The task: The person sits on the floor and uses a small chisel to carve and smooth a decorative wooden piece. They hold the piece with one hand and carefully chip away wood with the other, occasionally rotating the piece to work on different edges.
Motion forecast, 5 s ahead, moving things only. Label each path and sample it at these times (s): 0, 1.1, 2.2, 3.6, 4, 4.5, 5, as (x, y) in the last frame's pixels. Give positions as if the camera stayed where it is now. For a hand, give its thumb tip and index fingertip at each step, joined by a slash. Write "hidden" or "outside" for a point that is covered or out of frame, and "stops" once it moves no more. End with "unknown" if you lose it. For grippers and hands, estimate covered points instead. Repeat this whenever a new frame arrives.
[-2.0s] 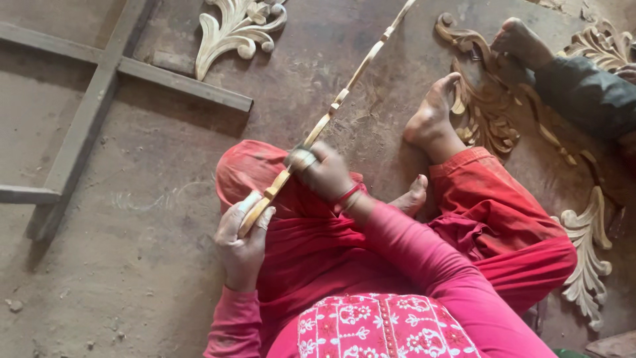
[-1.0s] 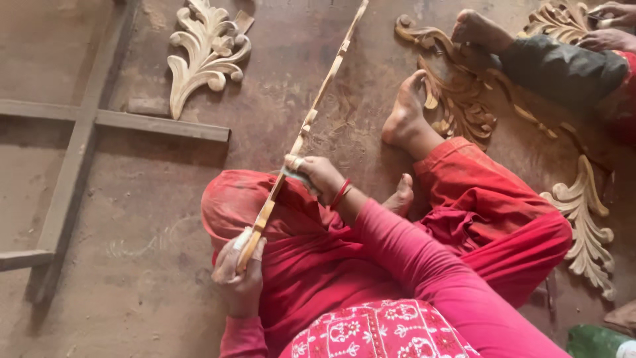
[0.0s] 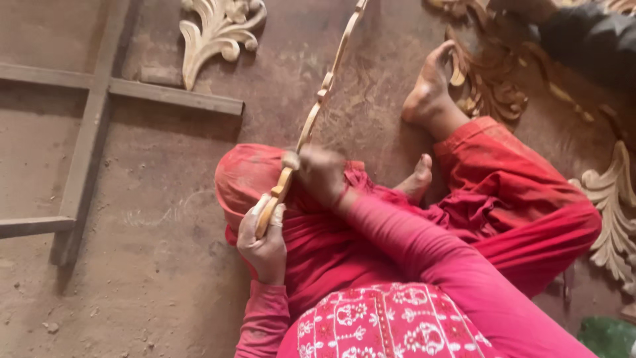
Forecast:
long pale carved wooden scroll strip: (324, 92) (326, 82) (331, 84) (379, 34) (338, 88) (343, 91) (341, 96)
small dark folded sandpaper: (296, 162) (322, 122) (341, 122) hidden (300, 135) (303, 144) (296, 149)
left hand: (279, 203)/(264, 193) (279, 207)/(268, 195) (283, 207)/(271, 197) (298, 185)/(290, 172) (269, 197)/(255, 182) (273, 200)/(261, 185) (274, 193)/(262, 179)
right hand: (293, 154)/(305, 160) (313, 119)/(316, 133) (335, 117)/(332, 122) (322, 90)/(326, 77) (297, 139)/(297, 125) (302, 169)/(290, 157) (304, 160)/(293, 146)

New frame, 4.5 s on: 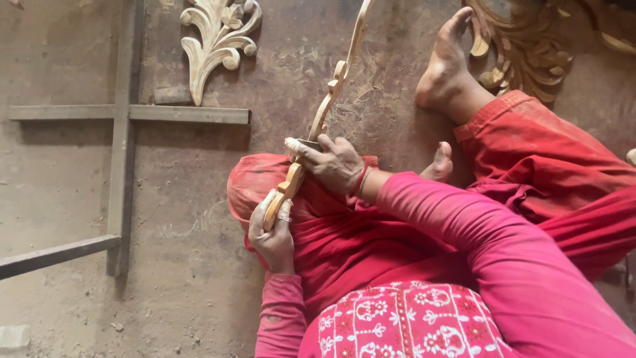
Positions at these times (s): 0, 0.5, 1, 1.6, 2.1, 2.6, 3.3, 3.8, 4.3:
small dark folded sandpaper: (308, 145) (301, 153) (298, 180) (303, 182) (307, 183) (300, 170) hidden hidden hidden
left hand: (287, 206)/(274, 193) (286, 199)/(274, 188) (283, 203)/(272, 194) (289, 205)/(276, 197) (288, 205)/(276, 197) (283, 199)/(272, 190) (270, 198)/(263, 190) (277, 199)/(268, 188) (287, 200)/(274, 189)
right hand: (311, 170)/(297, 160) (310, 161)/(297, 150) (300, 202)/(276, 177) (289, 193)/(276, 171) (304, 157)/(287, 173) (307, 147)/(287, 171) (344, 165)/(329, 153) (321, 176)/(303, 159) (321, 149)/(300, 134)

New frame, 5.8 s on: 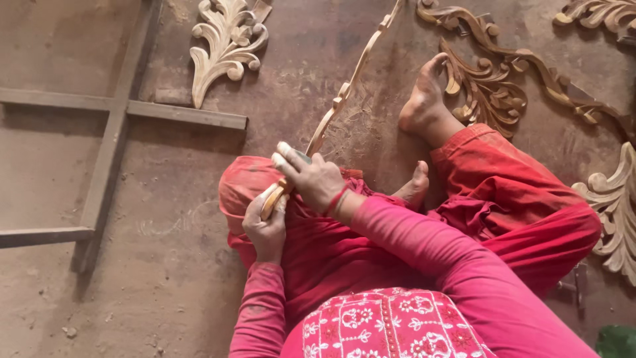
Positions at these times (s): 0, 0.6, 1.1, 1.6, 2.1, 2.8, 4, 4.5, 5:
long pale carved wooden scroll strip: (341, 97) (336, 94) (337, 105) (337, 92) (347, 94) (345, 95) (353, 84) (351, 92) (354, 90)
small dark folded sandpaper: (299, 158) (316, 179) (300, 164) (293, 165) (295, 156) (316, 138) (284, 168) (293, 160) (301, 152)
right hand: (302, 185)/(281, 160) (326, 198)/(302, 181) (296, 176)/(301, 163) (284, 166)/(295, 155) (282, 163)/(297, 153) (309, 142)/(309, 122) (294, 191)/(286, 170) (307, 176)/(291, 151) (317, 171)/(300, 137)

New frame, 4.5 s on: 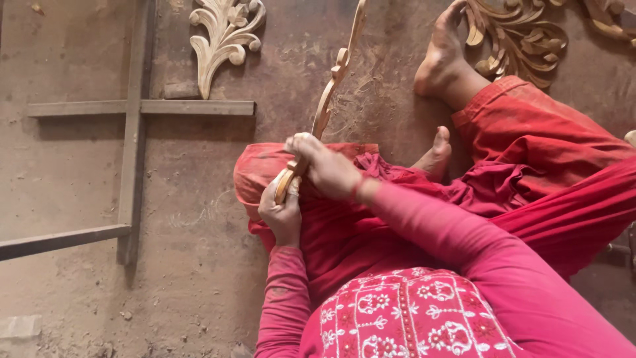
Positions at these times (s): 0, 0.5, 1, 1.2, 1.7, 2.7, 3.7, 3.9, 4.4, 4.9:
long pale carved wooden scroll strip: (339, 68) (342, 65) (334, 68) (330, 66) (334, 61) (346, 70) (348, 56) (350, 52) (343, 56) (345, 47)
small dark folded sandpaper: (289, 149) (298, 139) (293, 178) (306, 136) (291, 139) (311, 156) (303, 160) (325, 140) (368, 101) (342, 122)
left hand: (297, 178)/(286, 169) (297, 178)/(286, 169) (290, 174)/(281, 166) (292, 173)/(281, 166) (300, 172)/(290, 164) (305, 175)/(294, 164) (304, 171)/(298, 162) (304, 177)/(297, 165) (308, 169)/(295, 161) (365, 197)/(360, 182)
right hand: (307, 163)/(287, 141) (317, 157)/(294, 125) (311, 187)/(285, 167) (322, 163)/(304, 142) (298, 155)/(286, 117) (296, 161)/(296, 141) (290, 156)/(292, 149) (292, 149)/(291, 143) (349, 99)/(357, 89) (326, 131)/(320, 124)

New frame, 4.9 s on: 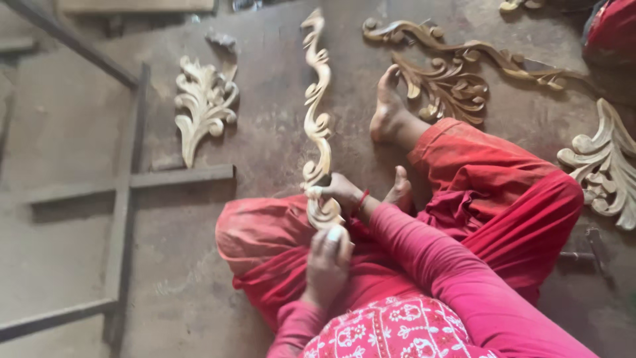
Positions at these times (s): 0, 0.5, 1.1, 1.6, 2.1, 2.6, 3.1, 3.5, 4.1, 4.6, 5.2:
long pale carved wooden scroll strip: (317, 124) (339, 103) (233, 264) (251, 310) (295, 243) (292, 297) (311, 290) (324, 300) (324, 309) (328, 302) (338, 251)
small dark folded sandpaper: (324, 183) (353, 187) (384, 179) (355, 185) (371, 157) (388, 129) (353, 160) (349, 168) (353, 159) (351, 167) (349, 179)
left hand: (350, 246)/(344, 232) (366, 256)/(355, 237) (316, 262)/(254, 252) (341, 265)/(317, 231) (309, 229)/(305, 199) (326, 259)/(329, 234) (342, 230)/(324, 222) (349, 206)/(349, 197) (348, 215)/(350, 200) (359, 217)/(351, 199) (350, 212)/(351, 203)
right hand: (311, 192)/(305, 187) (339, 203)/(333, 181) (344, 214)/(325, 206) (332, 224)/(326, 223) (332, 159)/(332, 129) (380, 122)/(381, 117) (337, 161)/(344, 156) (333, 177)/(346, 163) (338, 165)/(348, 168) (338, 179)/(345, 173) (331, 189)/(343, 182)

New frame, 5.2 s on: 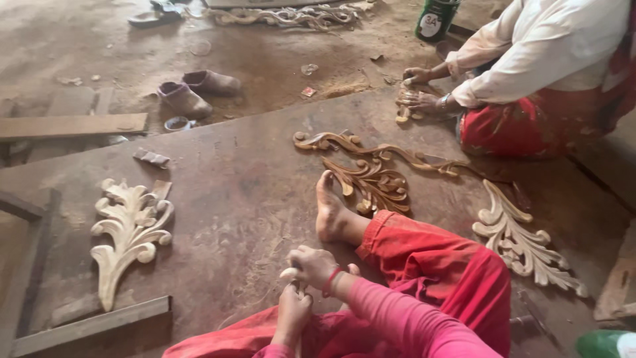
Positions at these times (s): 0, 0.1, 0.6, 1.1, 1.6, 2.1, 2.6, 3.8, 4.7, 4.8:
long pale carved wooden scroll strip: (299, 343) (299, 342) (296, 345) outside outside (299, 303) (309, 290) (313, 292) (348, 287) (351, 291)
small dark folded sandpaper: (302, 261) (302, 263) (298, 263) hidden hidden hidden hidden (318, 257) hidden hidden
left hand: (305, 294)/(304, 284) (305, 294)/(304, 283) (302, 292)/(301, 280) (305, 301)/(303, 289) (310, 303)/(307, 290) (305, 312)/(304, 297) (312, 312)/(312, 296) (320, 298)/(316, 275) (340, 313)/(341, 280) (343, 320)/(343, 284)
right hand: (284, 276)/(295, 265) (286, 275)/(294, 265) (283, 270)/(293, 254) (291, 268)/(299, 268) (294, 253)/(304, 252) (292, 266)/(295, 264) (299, 262)/(299, 274) (307, 258)/(311, 251) (330, 250)/(330, 264) (335, 244)/(332, 257)

